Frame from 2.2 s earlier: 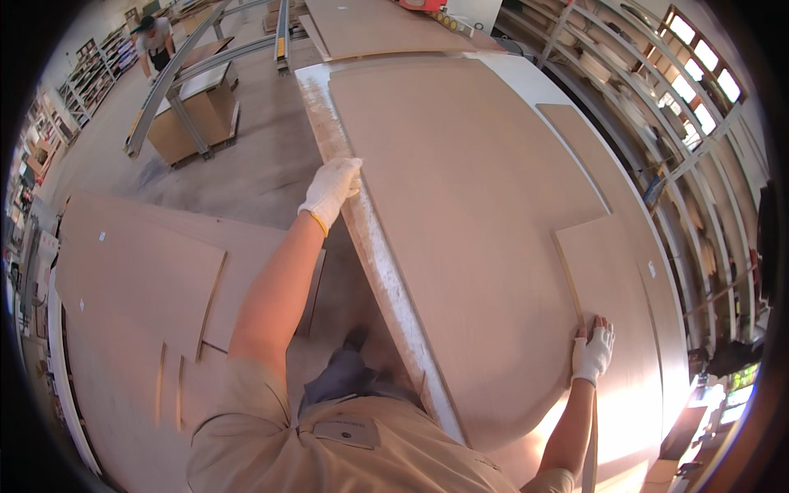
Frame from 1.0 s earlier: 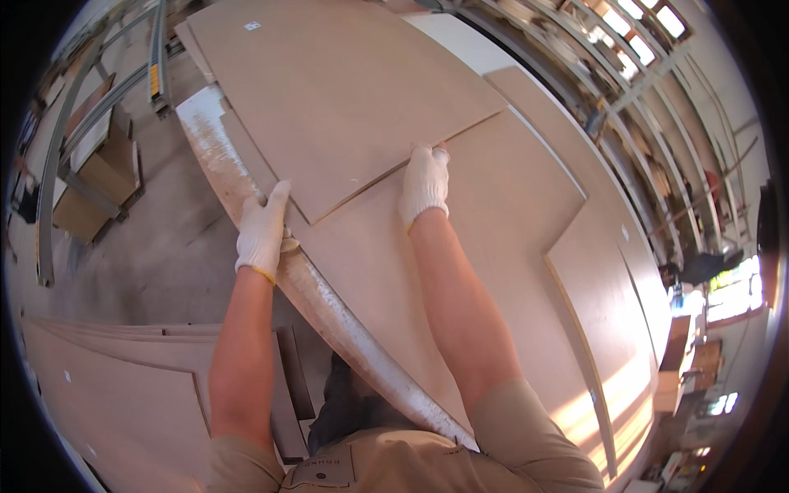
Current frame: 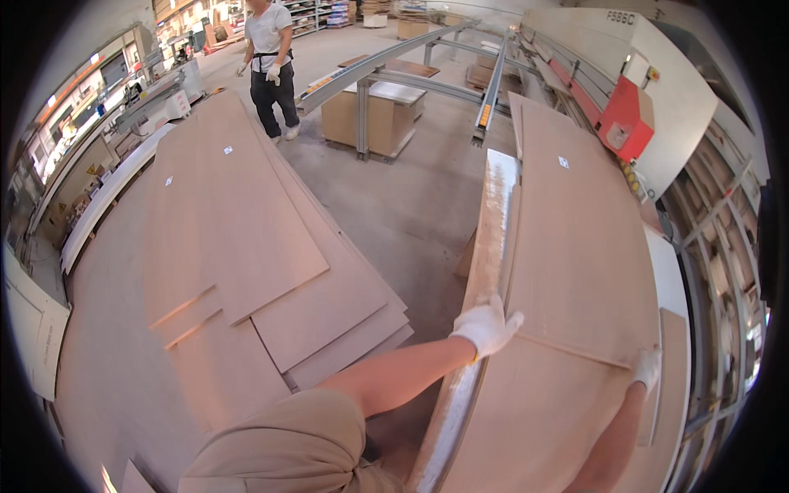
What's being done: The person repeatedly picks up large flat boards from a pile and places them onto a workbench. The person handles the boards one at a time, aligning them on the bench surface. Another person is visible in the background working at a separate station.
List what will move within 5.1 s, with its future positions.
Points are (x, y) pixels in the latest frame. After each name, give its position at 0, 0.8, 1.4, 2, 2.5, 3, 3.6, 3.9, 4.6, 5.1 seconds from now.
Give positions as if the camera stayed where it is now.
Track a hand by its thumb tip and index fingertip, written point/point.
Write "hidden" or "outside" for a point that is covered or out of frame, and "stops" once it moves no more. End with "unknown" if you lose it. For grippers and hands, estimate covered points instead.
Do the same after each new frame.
wide brown board with label: (577, 234) (576, 267) (522, 321) (468, 369) (347, 424) (194, 360) (202, 265) (219, 210) (213, 191) (213, 191)
long brown board with label: hidden hidden hidden hidden hidden hidden hidden hidden (550, 186) (633, 283)
left hand: (516, 315)/(490, 305) (463, 281)/(457, 290) (327, 320)/(329, 334) (317, 334)/(315, 343) (218, 397)/(226, 397) (125, 401)/(131, 418) (129, 334)/(136, 347) (167, 281)/(157, 276) (170, 265)/(164, 259) (466, 357)/(480, 333)
right hand: (645, 352)/(657, 345) (620, 350)/(624, 364) (604, 374)/(597, 376) (578, 438)/(573, 444) outside (337, 411)/(365, 412) (280, 221)/(300, 223) (273, 208)/(279, 195) (383, 394)/(395, 373) (642, 397)/(649, 396)

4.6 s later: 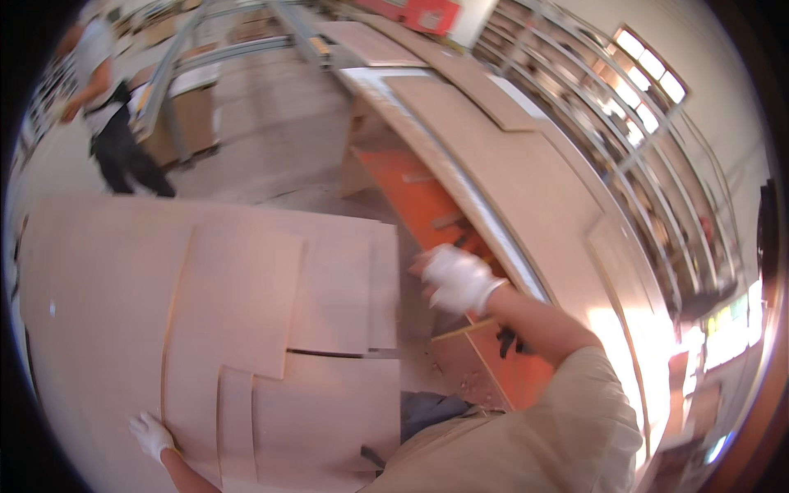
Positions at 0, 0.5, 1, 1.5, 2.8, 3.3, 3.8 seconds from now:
long brown board with label: (450, 70) (499, 116) (500, 127) (529, 196) (599, 417) (432, 406) (187, 360)
left hand: (142, 414)/(130, 417) (457, 217)/(451, 196) (490, 206)/(486, 187) (484, 245)/(458, 246) (555, 423)/(553, 408) (416, 487)/(411, 467) (181, 414)/(180, 401)
right hand: (432, 291)/(422, 271) (559, 181)/(563, 178) (577, 191)/(575, 190) (555, 251)/(562, 255) (627, 457)/(616, 460) (617, 400)/(610, 410) (397, 336)/(416, 342)

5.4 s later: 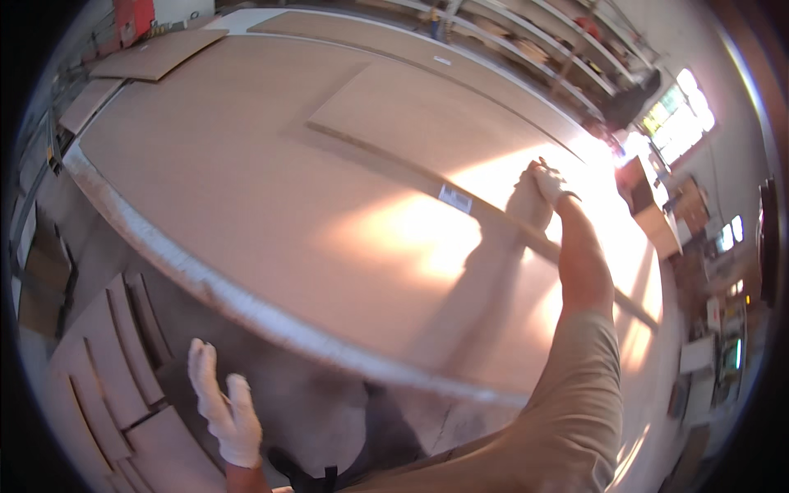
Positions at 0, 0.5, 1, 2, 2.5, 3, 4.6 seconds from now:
long brown panel with label: (481, 160) (467, 198) (457, 318) (522, 360) (332, 431) (195, 486) (112, 479)
left hand: (227, 381)/(204, 347) (388, 348)/(312, 332) (432, 403)/(417, 389) (430, 469)/(404, 448) outside outside unknown
right hand: (538, 171)/(540, 169) (552, 154)/(554, 152) (445, 206)/(457, 172) (612, 260)/(607, 272) (609, 219)/(588, 219) (415, 259)/(412, 257) (222, 446)/(225, 422)

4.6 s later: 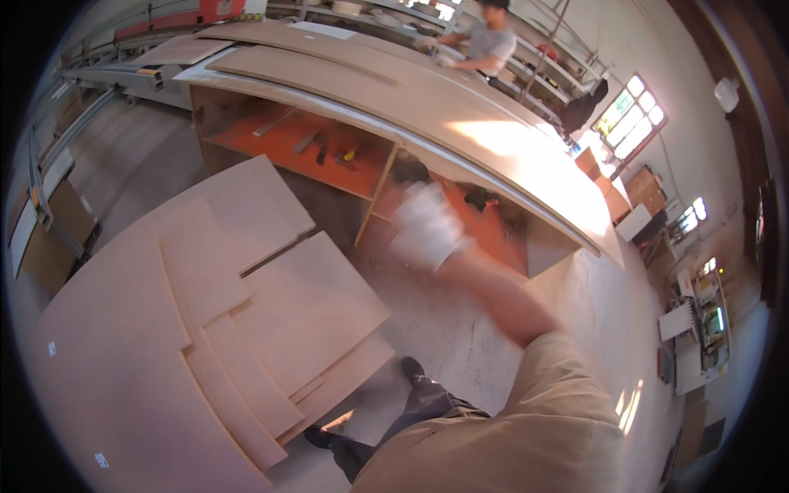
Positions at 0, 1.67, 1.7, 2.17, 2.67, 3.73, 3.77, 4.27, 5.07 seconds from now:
narrow brown board with label: (308, 47) (350, 56) (347, 56) (343, 60) (342, 107) (477, 196) (482, 201) (496, 284) (502, 280)
left hand: outside (375, 122)/(365, 112) (375, 120)/(366, 111) (354, 114)/(345, 106) (365, 152)/(358, 164) (527, 303)/(518, 298) (528, 312)/(521, 307) (454, 239)/(437, 238) (463, 339)/(455, 325)
right hand: (402, 235)/(402, 221) (410, 73)/(413, 72) (406, 71)/(409, 71) (395, 83)/(402, 81) (419, 133)/(425, 124) (540, 215)/(541, 223) (543, 218)/(544, 225) (586, 288)/(579, 296) (576, 249)/(577, 260)

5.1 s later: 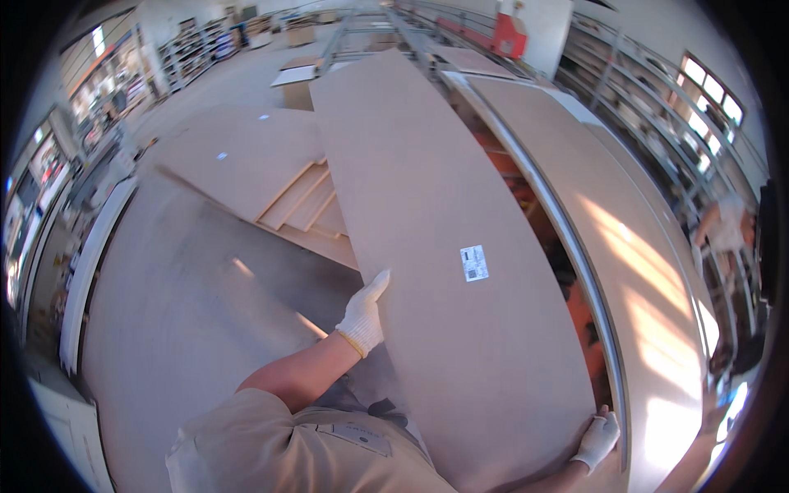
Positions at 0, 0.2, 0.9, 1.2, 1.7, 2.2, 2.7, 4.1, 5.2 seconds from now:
long brown panel with label: (228, 170) (228, 170) (228, 170) (228, 170) (228, 170) (230, 177) (233, 193) (135, 171) (135, 171)
narrow brown board with label: (450, 259) (369, 233) (256, 114) (234, 92) (231, 91) (163, 135) stops
left hand: (385, 273)/(399, 274) (325, 268)/(338, 267) (271, 173)/(274, 182) (271, 157)/(260, 159) (244, 185)/(233, 182) (227, 217)/(239, 224) (178, 204)/(181, 214) (183, 170)/(184, 180) (235, 170)/(237, 159)
right hand: (606, 407)/(596, 424) (563, 343)/(563, 353) (399, 154)/(409, 162) (346, 148)/(352, 139) (338, 141)/(347, 133) (339, 147)/(354, 139) (339, 146)/(350, 140) (242, 134)/(254, 126) (233, 242)/(244, 234)

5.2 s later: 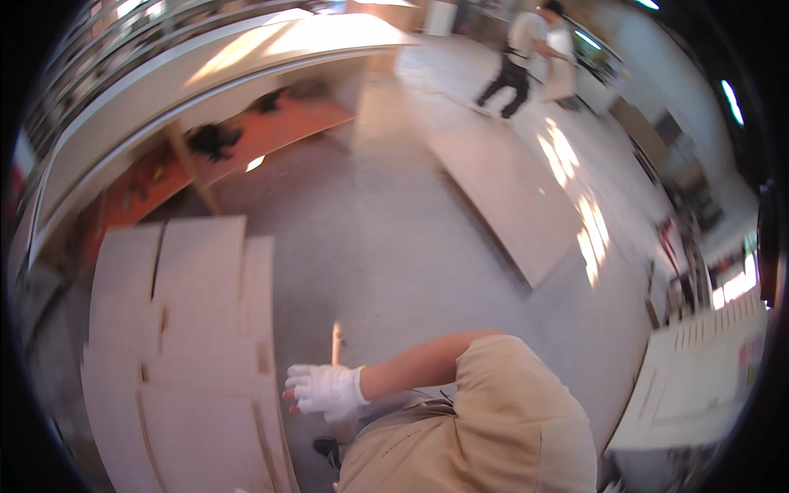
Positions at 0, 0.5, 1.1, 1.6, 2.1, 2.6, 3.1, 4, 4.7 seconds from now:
left hand: (239, 492)/outside (223, 308)/(204, 301) (235, 249)/(221, 247) (383, 142)/(375, 136) (473, 205)/(478, 207) (462, 253)/(475, 256) (430, 300)/(439, 306) (394, 241)/(401, 250) (358, 249)/(366, 263)
right hand: (324, 413)/(303, 408) (400, 312)/(396, 295) (388, 239)/(384, 227) (576, 391)/(580, 406) (241, 482)/(224, 485) (206, 415)/(191, 424) (191, 304)/(185, 314) (229, 100)/(220, 97) (232, 98)/(217, 91)

